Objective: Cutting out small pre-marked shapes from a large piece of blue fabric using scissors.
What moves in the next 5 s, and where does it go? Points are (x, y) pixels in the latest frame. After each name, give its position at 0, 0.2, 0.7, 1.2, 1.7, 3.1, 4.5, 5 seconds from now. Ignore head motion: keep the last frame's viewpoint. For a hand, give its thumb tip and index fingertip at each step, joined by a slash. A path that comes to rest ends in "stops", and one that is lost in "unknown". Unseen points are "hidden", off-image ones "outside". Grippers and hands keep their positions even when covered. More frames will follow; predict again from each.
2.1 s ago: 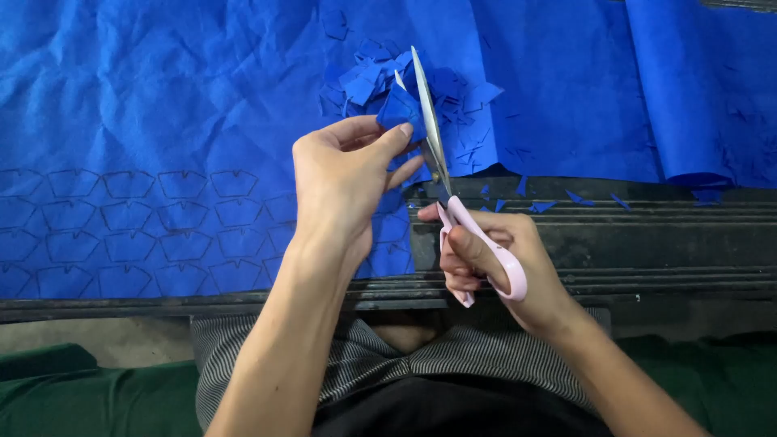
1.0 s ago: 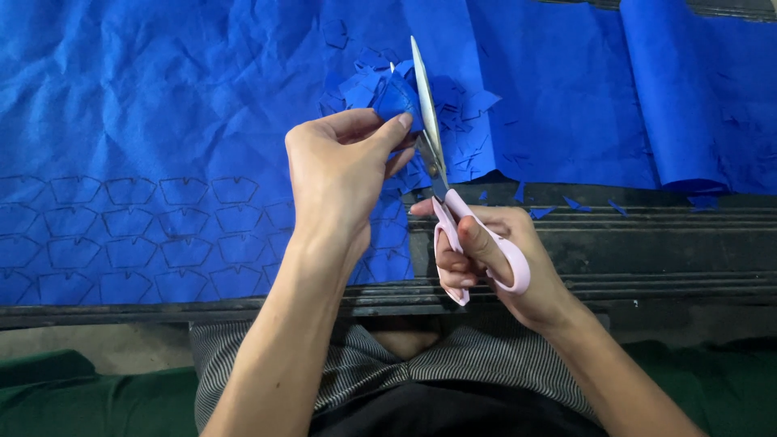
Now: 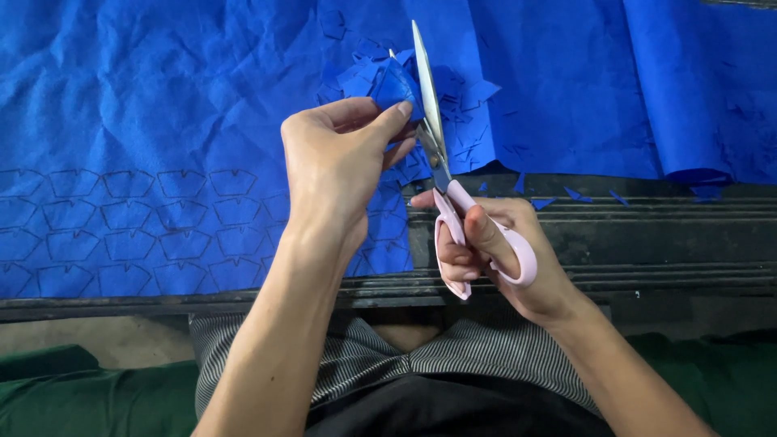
small blue fabric piece: (397, 92) (395, 92) (397, 96) (400, 96) (400, 97) (413, 121) (409, 125) (390, 110)
left hand: (410, 101)/(388, 132) (411, 102)/(396, 125) (411, 107)/(395, 133) (416, 107)/(413, 125) (417, 106)/(410, 119) (415, 110)/(421, 121) (413, 115)/(418, 127) (385, 117)/(384, 103)
right hand: (469, 215)/(411, 208) (468, 212)/(410, 206) (467, 216)/(412, 213) (458, 225)/(426, 224) (452, 225)/(426, 227) (461, 227)/(413, 217) (443, 231)/(425, 231) (455, 219)/(428, 210)

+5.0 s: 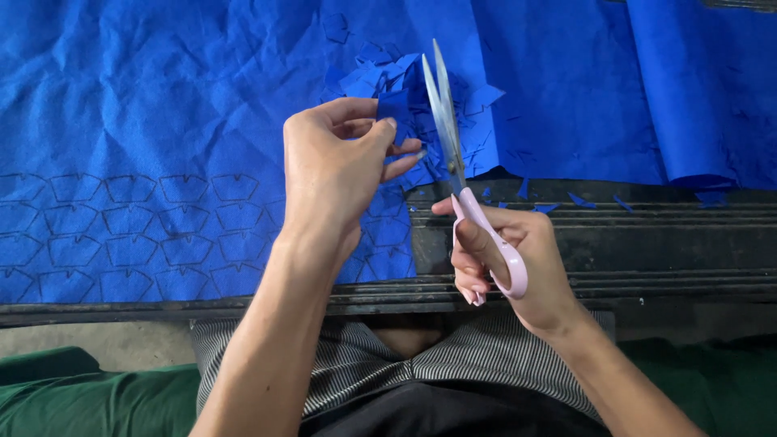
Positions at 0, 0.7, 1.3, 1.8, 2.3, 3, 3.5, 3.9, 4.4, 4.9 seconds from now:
pink-handled scissors: (456, 177) (443, 188) (443, 185) (444, 186) (445, 187) (442, 190) (443, 188) (444, 189) (443, 188) (482, 139)
small blue fabric piece: (393, 114) (412, 115) (415, 113) (416, 115) (416, 114) (415, 116) (415, 116) (416, 116) (416, 113) (407, 96)
left hand: (389, 121)/(388, 107) (414, 113)/(407, 110) (422, 113)/(413, 114) (424, 115)/(413, 115) (420, 114)/(411, 111) (416, 111)/(412, 106) (416, 110)/(410, 111) (418, 112)/(409, 112) (418, 111)/(412, 111) (394, 105)/(392, 105)
right hand: (458, 224)/(431, 215) (459, 240)/(414, 222) (465, 234)/(414, 221) (464, 235)/(423, 230) (462, 236)/(420, 229) (464, 243)/(416, 229) (469, 240)/(416, 230) (469, 236)/(423, 237) (458, 235)/(425, 236) (467, 186)/(443, 167)

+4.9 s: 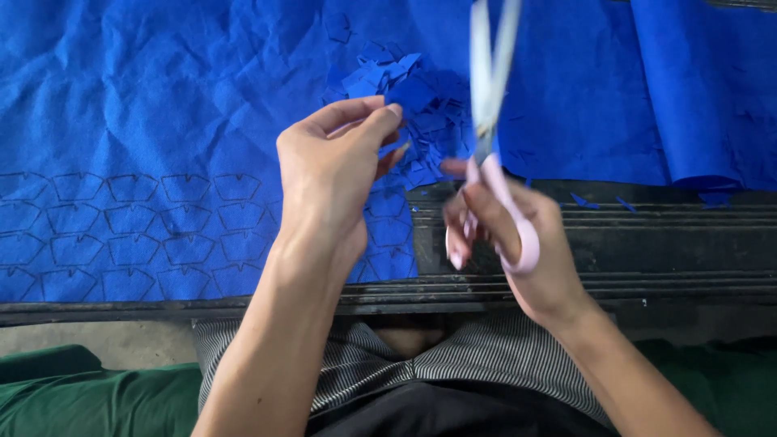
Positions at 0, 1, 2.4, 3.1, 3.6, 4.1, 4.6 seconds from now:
pink-handled scissors: (484, 141) (510, 70) (444, 167) (443, 170) (445, 173) stops
small blue fabric piece: (409, 97) (423, 124) (406, 86) (407, 92) stops
left hand: (396, 107)/(394, 106) (405, 119)/(410, 119) (418, 93)/(405, 105) (419, 100)/(408, 113) (421, 100)/(411, 114) (422, 100)/(414, 110) (423, 100)/(417, 110)
right hand: (469, 188)/(444, 168) (455, 132)/(476, 97) (466, 218)/(407, 211) (466, 222)/(409, 213) (462, 221)/(413, 218) (456, 223)/(425, 222) (453, 224)/(428, 225)

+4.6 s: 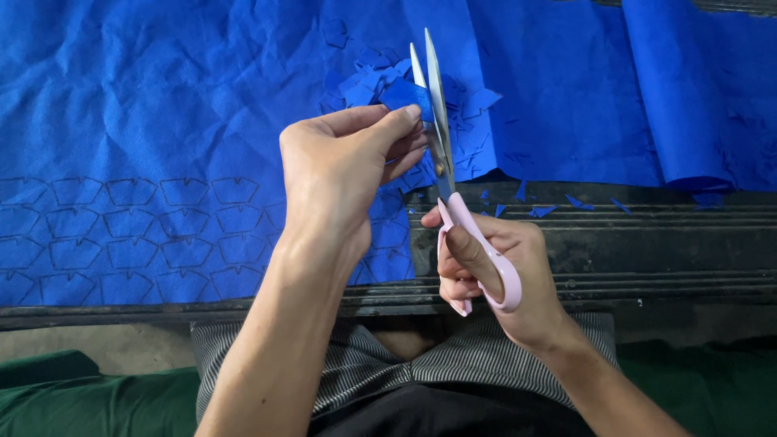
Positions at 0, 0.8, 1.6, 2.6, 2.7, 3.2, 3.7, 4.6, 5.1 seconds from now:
pink-handled scissors: (444, 181) (453, 180) (480, 173) (478, 161) (473, 161) (458, 180) (448, 192) stops
small blue fabric piece: (406, 101) (390, 123) hidden hidden hidden hidden hidden hidden hidden
small blue fabric piece: hidden hidden hidden (412, 153) (417, 145) (417, 126) (402, 120) (408, 125) (406, 124)
left hand: (419, 107)/(413, 118) (399, 144)/(384, 127) (324, 143)/(331, 131) (402, 159)/(406, 154) (411, 155)/(406, 148) (404, 136)/(399, 119) (393, 124)/(394, 115) (421, 120)/(404, 118) (418, 120)/(407, 118)
right hand: (449, 229)/(425, 230) (455, 224)/(432, 229) (461, 214)/(455, 213) (453, 211)/(452, 197) (448, 210)/(446, 196) (443, 225)/(434, 219) (447, 243)/(421, 228) (454, 238)/(417, 224) (461, 239)/(420, 231)

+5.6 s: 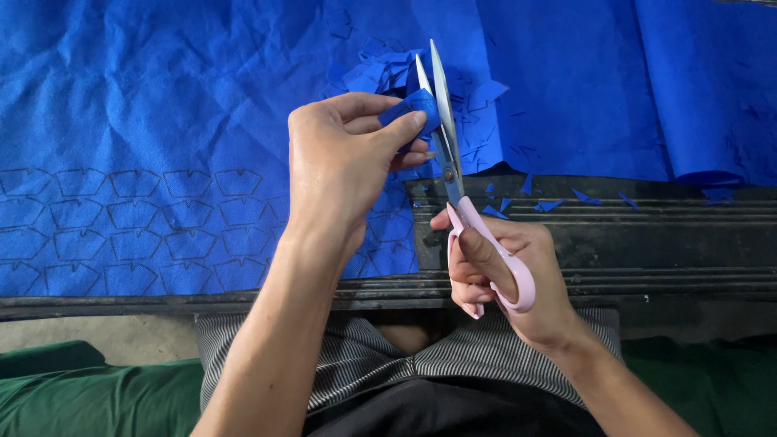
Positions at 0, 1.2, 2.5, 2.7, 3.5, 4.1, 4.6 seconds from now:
small blue fabric piece: (412, 115) (397, 103) (402, 108) (402, 107) (403, 107) (397, 104) (409, 109)
left hand: (424, 112)/(411, 106) (408, 107)/(377, 91) (419, 116)/(390, 145) (421, 116)/(392, 140) (417, 112)/(396, 135) (412, 112)/(382, 99) (404, 107)/(402, 106)
right hand: (459, 232)/(433, 232) (456, 239)/(419, 224) (462, 238)/(416, 226) (462, 240)/(424, 234) (456, 241)/(429, 241) (460, 231)/(434, 227) (463, 244)/(414, 229)

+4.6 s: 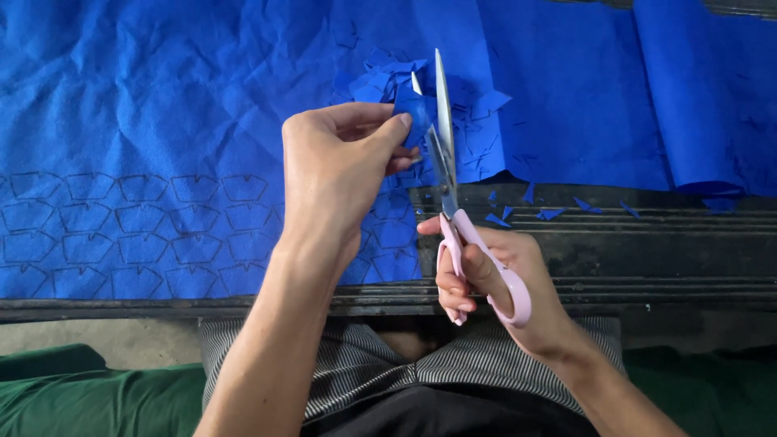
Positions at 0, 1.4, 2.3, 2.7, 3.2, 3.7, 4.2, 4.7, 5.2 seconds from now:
pink-handled scissors: (447, 198) (446, 195) (450, 194) (450, 194) (447, 194) (459, 181) (443, 195) (438, 201) (445, 193)
small blue fabric piece: (413, 117) (417, 125) (419, 130) (419, 133) (416, 130) (399, 117) (404, 104) (406, 104) (415, 116)
left hand: (408, 115)/(406, 114) (423, 124)/(415, 123) (424, 122)/(424, 129) (426, 126)/(424, 133) (422, 124)/(421, 132) (396, 124)/(393, 111) (400, 118)/(393, 108) (408, 113)/(397, 106) (422, 118)/(408, 117)
right hand: (466, 250)/(417, 235) (461, 245)/(423, 239) (462, 249)/(427, 239) (454, 247)/(427, 241) (451, 245)/(431, 242) (463, 229)/(433, 220) (455, 245)/(415, 231) (450, 252)/(410, 236) (465, 248)/(415, 229)

